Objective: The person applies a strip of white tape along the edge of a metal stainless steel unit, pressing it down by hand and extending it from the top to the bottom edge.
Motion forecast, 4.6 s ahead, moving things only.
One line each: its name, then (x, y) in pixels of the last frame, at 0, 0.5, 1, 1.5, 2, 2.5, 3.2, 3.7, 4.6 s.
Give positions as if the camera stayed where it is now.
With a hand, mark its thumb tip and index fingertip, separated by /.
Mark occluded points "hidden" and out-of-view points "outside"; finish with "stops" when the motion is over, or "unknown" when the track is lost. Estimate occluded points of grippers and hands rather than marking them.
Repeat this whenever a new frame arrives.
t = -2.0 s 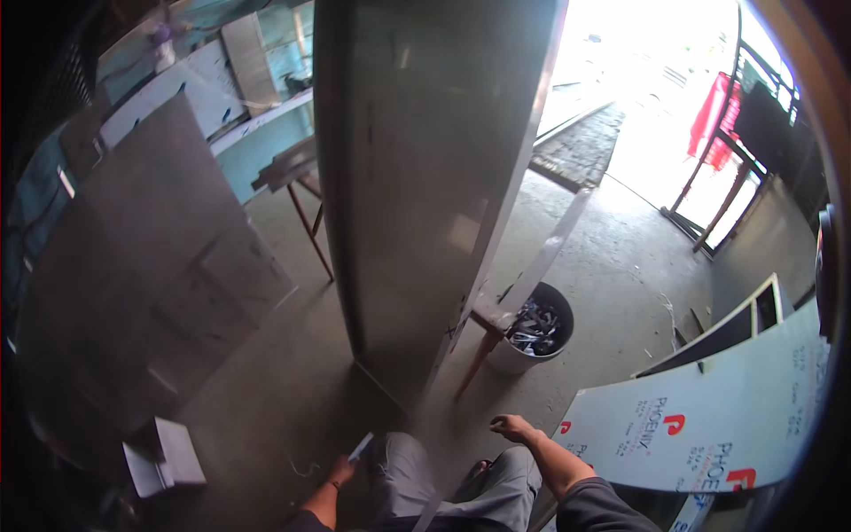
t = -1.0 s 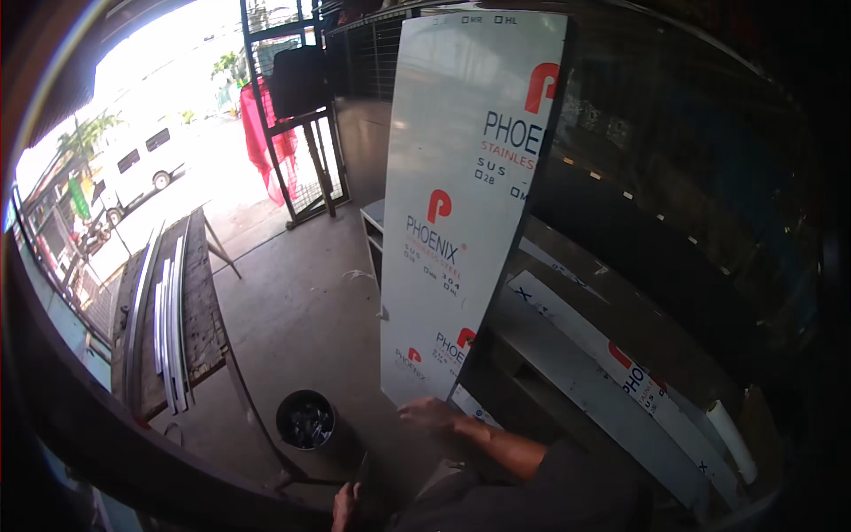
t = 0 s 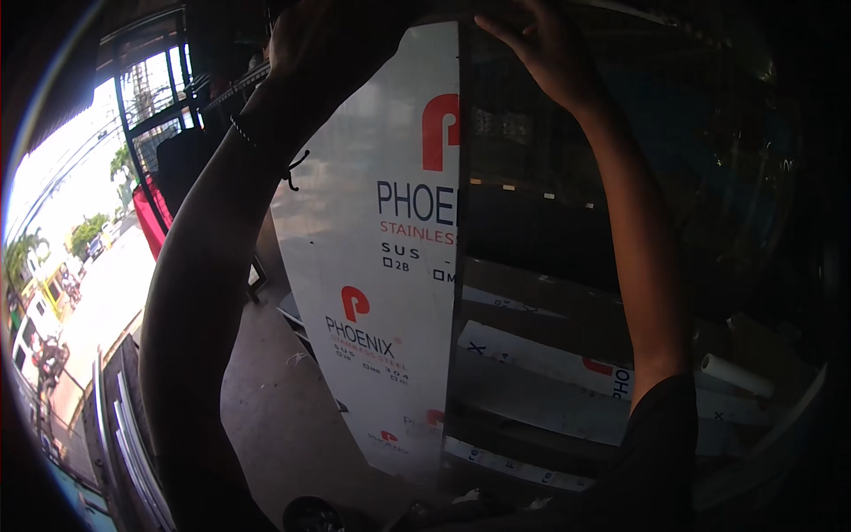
flat metal hand file: (432, 8) (438, 16) (437, 16) (428, 15) (430, 14) (429, 19) (427, 47) (427, 29) (433, 69)
left hand: (412, 11)/(387, 15) (423, 13)/(390, 18) (426, 16)/(415, 11) (408, 12)/(400, 13) (425, 13)/(418, 10) (416, 17)/(402, 10) (379, 56)/(388, 38) (404, 29)/(374, 32) (398, 79)/(385, 66)
right hand: (480, 17)/outside (474, 21)/(477, 22) (472, 20)/(466, 24) (472, 19)/(474, 35) (474, 15)/(476, 32) (472, 19)/(479, 42) (470, 55)/(458, 53) (473, 32)/(472, 52) (476, 77)/(462, 82)

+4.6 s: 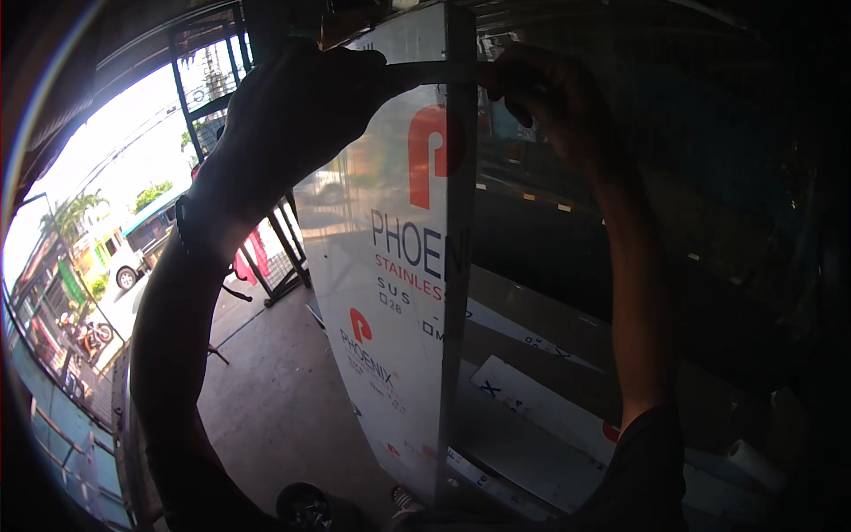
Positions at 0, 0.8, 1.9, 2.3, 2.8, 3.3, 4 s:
flat metal hand file: (431, 73) (436, 239) (449, 109) (454, 55) (437, 189) (429, 274) (437, 381)
left hand: (382, 90)/(374, 73) (414, 257)/(374, 252) unknown
right hand: (487, 82)/(476, 89) (493, 242)/(488, 234) unknown

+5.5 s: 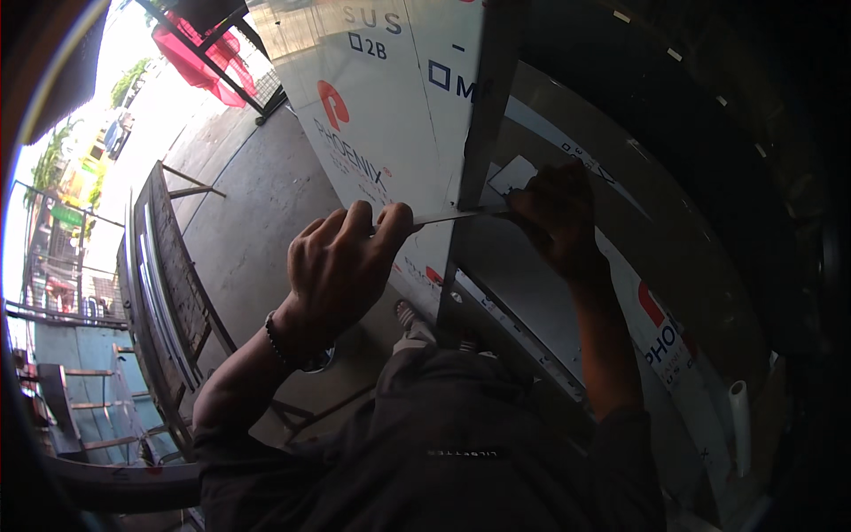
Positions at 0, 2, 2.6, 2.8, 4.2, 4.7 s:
flat metal hand file: (452, 215) (407, 266) (436, 251) (437, 235) (415, 223) (418, 235)
left hand: (398, 226)/(385, 228) (374, 282)/(368, 283) (398, 264)/(389, 267) (392, 246)/(376, 249) (328, 185)/(370, 174) (382, 214)/(343, 204)
right hand: (494, 218)/(513, 208) (427, 329)/(441, 292) (455, 311)/(478, 288) (450, 305)/(469, 280) (470, 259)/(475, 282) (472, 249)/(468, 287)

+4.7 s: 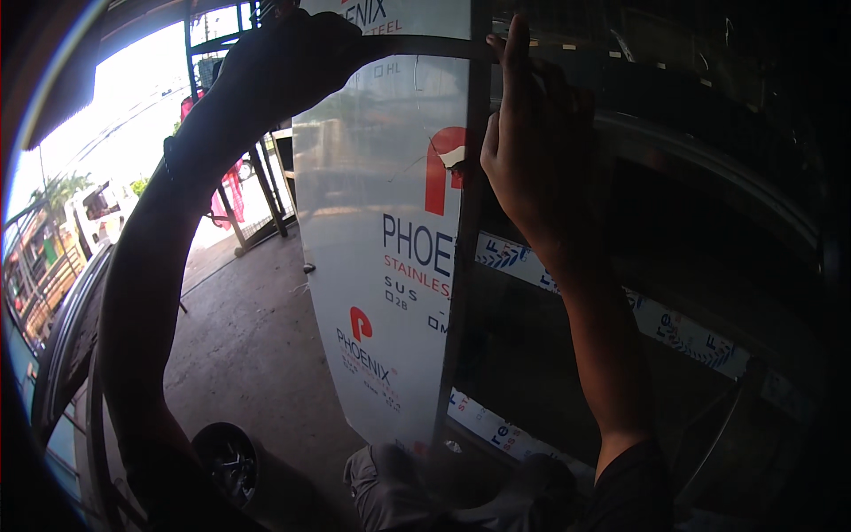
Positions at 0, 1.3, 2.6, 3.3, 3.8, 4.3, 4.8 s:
flat metal hand file: (420, 45) (418, 69) (422, 153) (421, 152) (422, 200) (421, 195) (424, 212)
left hand: (372, 46)/(318, 72) (323, 74)/(348, 62) (328, 168)/(367, 147) (331, 165)/(369, 149) (361, 205)/(343, 200) (363, 199)/(347, 197) (376, 221)/(346, 225)
right hand: (500, 106)/(512, 21) (507, 139)/(503, 48) (508, 223)/(508, 133) (514, 224)/(513, 134) (502, 266)/(507, 174) (496, 262)/(509, 170) (502, 272)/(512, 183)

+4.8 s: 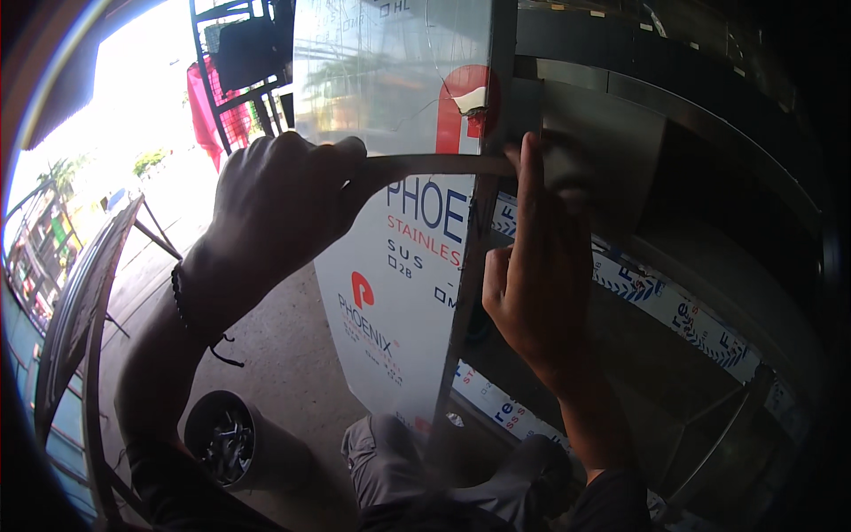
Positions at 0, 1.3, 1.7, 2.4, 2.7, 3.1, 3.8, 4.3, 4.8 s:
flat metal hand file: (433, 165) (435, 279) (432, 324) (431, 328) (420, 372) (427, 369) (423, 404) (423, 411) (418, 422)
left hand: (377, 175)/(342, 180) (386, 299)/(351, 291) (390, 333)/(359, 326) (394, 340)/(360, 343) (393, 381)/(365, 383) (396, 378)/(369, 382) (401, 411)/(382, 409) (403, 420)/(385, 418) (401, 427)/(384, 431)
right hand: (522, 242)/(543, 134) (493, 346)/(504, 271) (488, 373)/(495, 315) (487, 380)/(493, 316) (471, 412)/(470, 362) (480, 403)/(482, 355) (462, 429)/(465, 391) (459, 431)/(464, 396) (457, 442)/(457, 404)

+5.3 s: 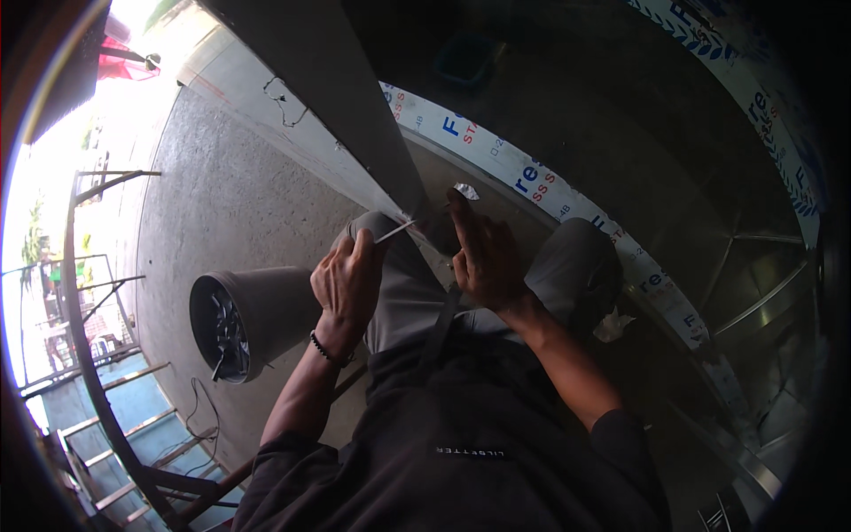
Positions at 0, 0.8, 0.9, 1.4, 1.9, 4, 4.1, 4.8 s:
flat metal hand file: (404, 227) (414, 230) (411, 227) (417, 230) (422, 237) (431, 249) stops
left hand: (381, 246)/(364, 250) (389, 248)/(373, 253) (383, 246)/(367, 253) (388, 250)/(374, 254) (395, 252)/(388, 250) (410, 259)/(405, 259) (413, 259)/(408, 260) (417, 266)/(414, 264)
right hand: (462, 249)/(454, 193) (468, 253)/(459, 203) (466, 253)/(459, 201) (474, 258)/(461, 208) (472, 250)/(461, 213) (463, 239)/(462, 234) stops

